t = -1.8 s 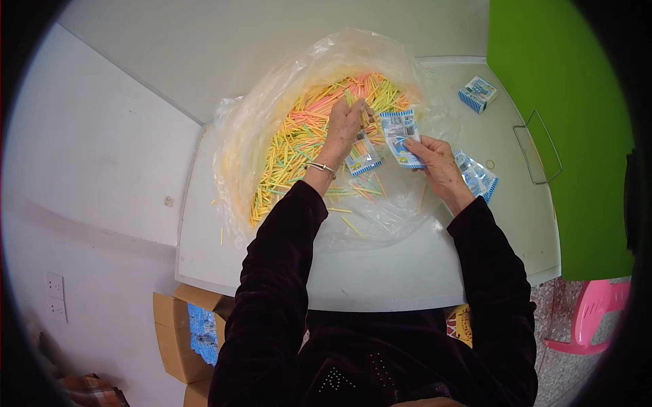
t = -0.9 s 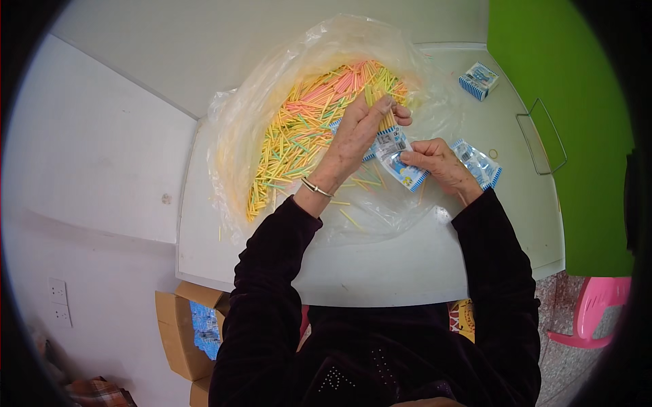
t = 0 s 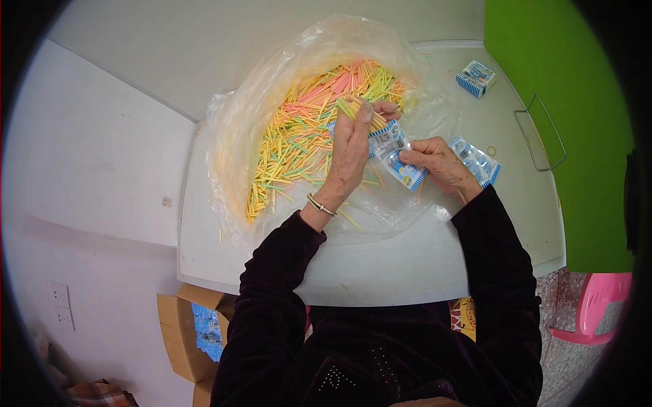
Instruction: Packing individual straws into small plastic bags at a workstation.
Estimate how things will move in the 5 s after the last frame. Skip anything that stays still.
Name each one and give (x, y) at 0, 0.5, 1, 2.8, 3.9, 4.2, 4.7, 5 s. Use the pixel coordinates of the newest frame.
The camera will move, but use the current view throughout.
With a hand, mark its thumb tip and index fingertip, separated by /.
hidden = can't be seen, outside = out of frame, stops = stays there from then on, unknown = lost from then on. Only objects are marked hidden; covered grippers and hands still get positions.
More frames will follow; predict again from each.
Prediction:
small blue-striped plastic bag: (398, 157) (394, 163) (400, 158) (399, 164) (353, 130) stops
small blue-striped plastic bag: (474, 161) (474, 161) (474, 161) (474, 161) (469, 159) (446, 150) (442, 135) (418, 145)
bunch of yellow-green straws: (363, 114) (372, 117) (366, 118) (394, 167) hidden hidden hidden hidden
left hand: (365, 101)/(379, 107) (379, 107)/(396, 117) (379, 113)/(392, 119) (396, 150)/(394, 127) (397, 149)/(394, 121) (434, 150)/(427, 128) (408, 144)/(401, 118) (439, 204)/(445, 176)
right hand: (403, 155)/(394, 157) (400, 161)/(393, 165) (403, 157)/(393, 157) (394, 166)/(389, 167) (478, 154)/(483, 154) (456, 150)/(457, 137) (459, 138)/(454, 133) (433, 135)/(429, 133)

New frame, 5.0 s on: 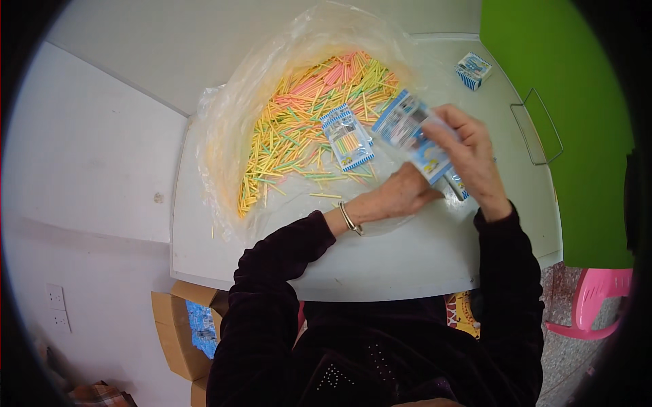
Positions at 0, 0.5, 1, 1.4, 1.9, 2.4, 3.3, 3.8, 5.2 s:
small blue-striped plastic bag: (416, 135) (405, 163) (402, 161) (406, 160) (395, 159) (396, 156) (401, 144) (406, 143) (404, 156)
bunch of pink-orange straws: hidden hidden hidden hidden hidden (328, 66) (345, 93) (358, 92) (367, 110)
left hand: (436, 196)/(442, 168) (394, 139)/(391, 133) (394, 139)/(393, 136) (396, 137)/(395, 133) (346, 74)/(335, 72) (340, 77)/(336, 74) (346, 75)/(350, 78) (357, 71)/(367, 79) (373, 99)/(386, 99)
right hand: (431, 126)/(427, 124) (406, 151)/(402, 150) (404, 156)/(401, 161) (406, 151)/(402, 155) (400, 158)/(396, 162) (399, 155)/(395, 158) (406, 141)/(404, 150) (412, 142)/(407, 148) (409, 152)/(402, 155)

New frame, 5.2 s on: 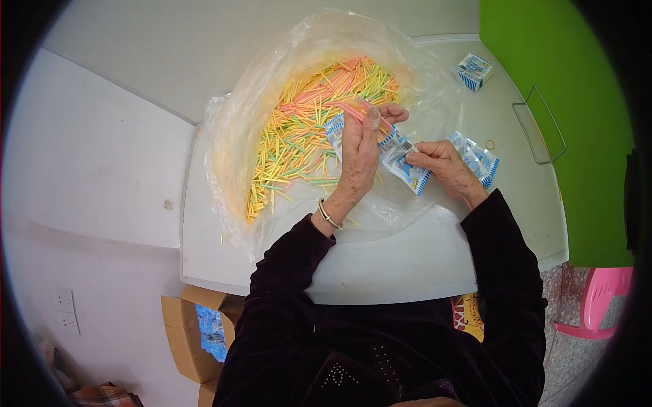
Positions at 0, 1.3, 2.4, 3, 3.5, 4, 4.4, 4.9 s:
small blue-striped plastic bag: (403, 161) (405, 154) (419, 138) (407, 142) (404, 153) (353, 147) (359, 154) (359, 154)
small blue-striped plastic bag: (476, 160) (476, 160) (476, 160) (476, 160) (476, 160) (476, 160) (463, 157) (455, 154)
bunch of pink-orange straws: (366, 117) (389, 118) (419, 142) (408, 148) (405, 159) (354, 152) stops
left hand: (370, 106)/(384, 105) (372, 102)/(389, 103) (407, 114)/(411, 108) (406, 133)/(402, 109) (406, 143)/(410, 126) (349, 132)/(342, 113) (384, 142)/(381, 117) (439, 140)/(435, 118)
right hand: (409, 157)/(402, 160) (411, 148)/(403, 150) (425, 131)/(411, 126) (407, 153)/(398, 152) (404, 162)/(397, 162) (477, 162)/(487, 156) (473, 161)/(483, 162) (472, 153)/(469, 152)

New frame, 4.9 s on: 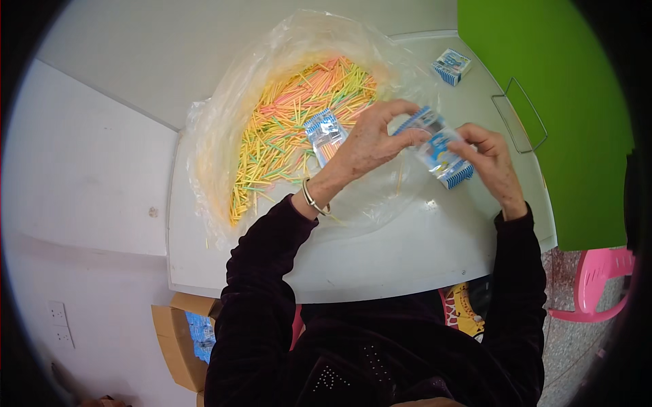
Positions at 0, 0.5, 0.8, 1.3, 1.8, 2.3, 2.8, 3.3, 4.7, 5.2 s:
small blue-striped plastic bag: (434, 142) (392, 169) (392, 168) (382, 175) (383, 177) (385, 168) (391, 149) (396, 145) (392, 150) (393, 154)
bunch of mixed-color straws: hidden hidden hidden hidden hidden (331, 81) (344, 103) (339, 89) (350, 100) (361, 118)
left hand: (420, 133)/(415, 112) (378, 153)/(381, 148) (379, 152)/(381, 146) (361, 115)/(349, 100) (359, 100)/(355, 92) (340, 92)/(335, 87) (350, 88)/(355, 94) (344, 79)/(353, 88) (324, 72)/(350, 87) (354, 93)/(375, 106)
right hand: (453, 145)/(451, 143) (393, 161)/(392, 162) (395, 160)/(394, 164) (391, 172)/(402, 178) (390, 172)/(396, 178) (390, 166)/(396, 175) (400, 150)/(402, 163) (402, 148)/(403, 160) (402, 155)/(396, 163) (402, 158)/(397, 167)

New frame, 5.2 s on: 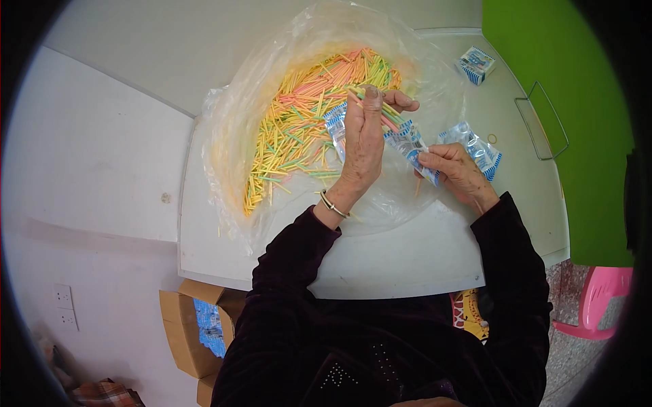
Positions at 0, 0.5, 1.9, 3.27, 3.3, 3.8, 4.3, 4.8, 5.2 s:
small blue-striped plastic bag: (414, 152) (415, 157) (420, 157) (422, 156) (421, 156) (416, 165) (418, 167) (424, 166) (363, 134)
bunch of mixed-color straws: (383, 113) (387, 123) (412, 162) (415, 162) (413, 162) (410, 170) (412, 173) (417, 177) (358, 137)
single orange straw: hidden hidden hidden hidden hidden (410, 114) (413, 135) hidden hidden
left hand: (377, 86)/(397, 102) (382, 103)/(401, 111) (417, 144)/(417, 121) (375, 90)/(375, 86) (373, 89)/(374, 84) (408, 104)/(406, 95) (408, 125)/(408, 124) (422, 154)/(424, 135) (358, 118)/(358, 103)
right hand: (422, 156)/(415, 165) (421, 162)/(414, 169) (414, 165)/(405, 166) (414, 158)/(407, 165) (413, 159)/(407, 166) (411, 166)/(405, 175) (412, 167)/(406, 175) (415, 168)/(409, 174) (479, 135)/(484, 131)

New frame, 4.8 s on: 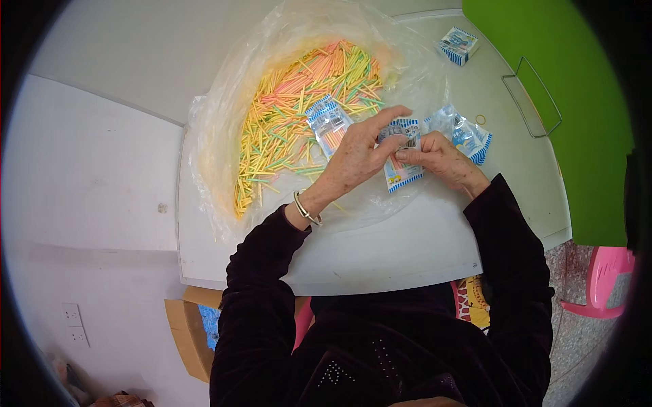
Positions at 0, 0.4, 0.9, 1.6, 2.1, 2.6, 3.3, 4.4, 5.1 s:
small blue-striped plastic bag: (401, 155) (337, 128) (330, 128) stops
small blue-striped plastic bag: (461, 132) (461, 132) (464, 120) (400, 162) (395, 156) (393, 162) (396, 156) (325, 117) (390, 136)
bunch of mixed-color straws: (399, 166) (337, 131) (337, 130) (337, 129) (337, 129) (337, 129) (337, 129) hidden hidden
bunch of orange straws: hidden hidden hidden hidden hidden hidden (317, 53) (366, 167) (356, 141)
left hand: (404, 141)/(406, 121) (336, 111)/(336, 96) (373, 124)/(367, 100) (392, 141)/(393, 138) (371, 90)/(365, 94) (338, 65)/(328, 62) (321, 62)/(316, 59) (374, 139)/(381, 147) (362, 136)/(358, 137)
right hand: (399, 157)/(395, 163) (465, 116)/(470, 111) (474, 123)/(483, 122) (404, 151)/(407, 155) (402, 154)/(406, 164) (398, 158)/(409, 168) (397, 153)/(409, 163) (346, 109)/(341, 115) (410, 123)/(405, 131)

